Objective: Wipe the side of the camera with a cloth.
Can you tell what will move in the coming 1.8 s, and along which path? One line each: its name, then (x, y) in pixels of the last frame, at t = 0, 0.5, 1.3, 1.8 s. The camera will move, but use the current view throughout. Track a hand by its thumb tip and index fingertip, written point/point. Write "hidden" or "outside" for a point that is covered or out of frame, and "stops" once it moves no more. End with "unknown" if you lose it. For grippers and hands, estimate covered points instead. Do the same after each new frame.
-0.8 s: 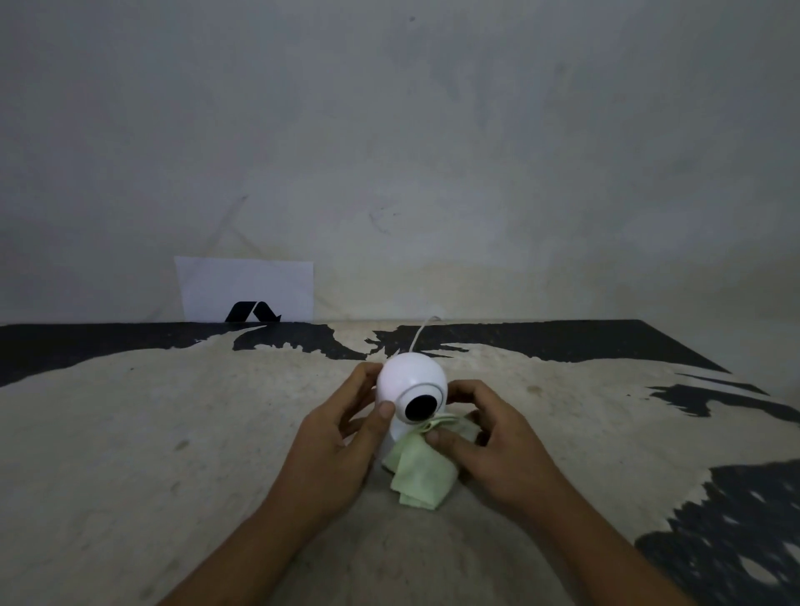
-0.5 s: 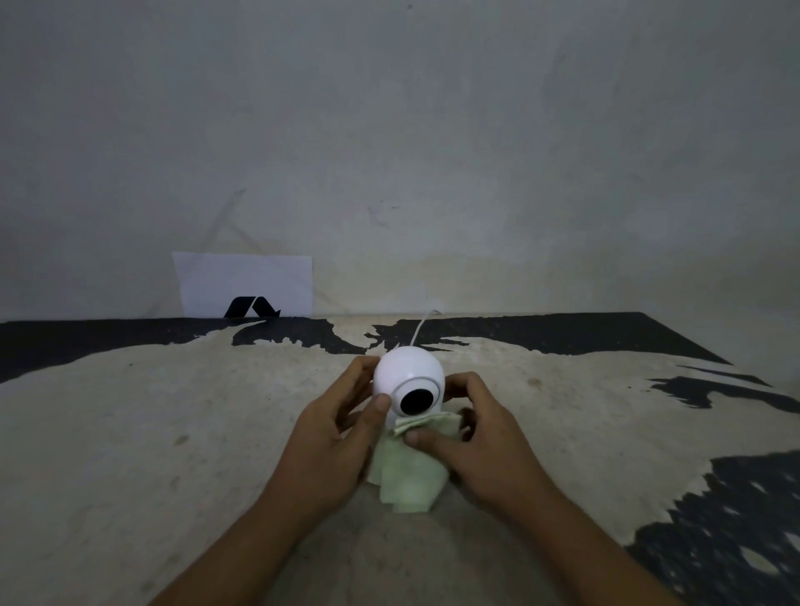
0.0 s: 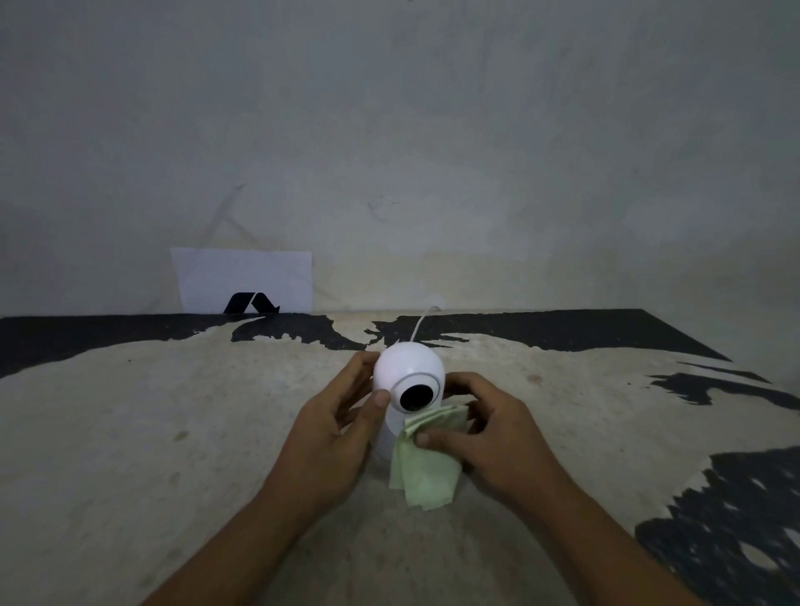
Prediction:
light green cloth: (428, 459) (429, 463) (510, 419) (502, 422)
left hand: (387, 394)/(389, 354) (388, 394)/(393, 353) (390, 406)/(389, 355) (395, 412)/(392, 357)
right hand: (423, 437)/(431, 391) (417, 446)/(430, 394) (511, 396)/(517, 375) (502, 398)/(515, 357)

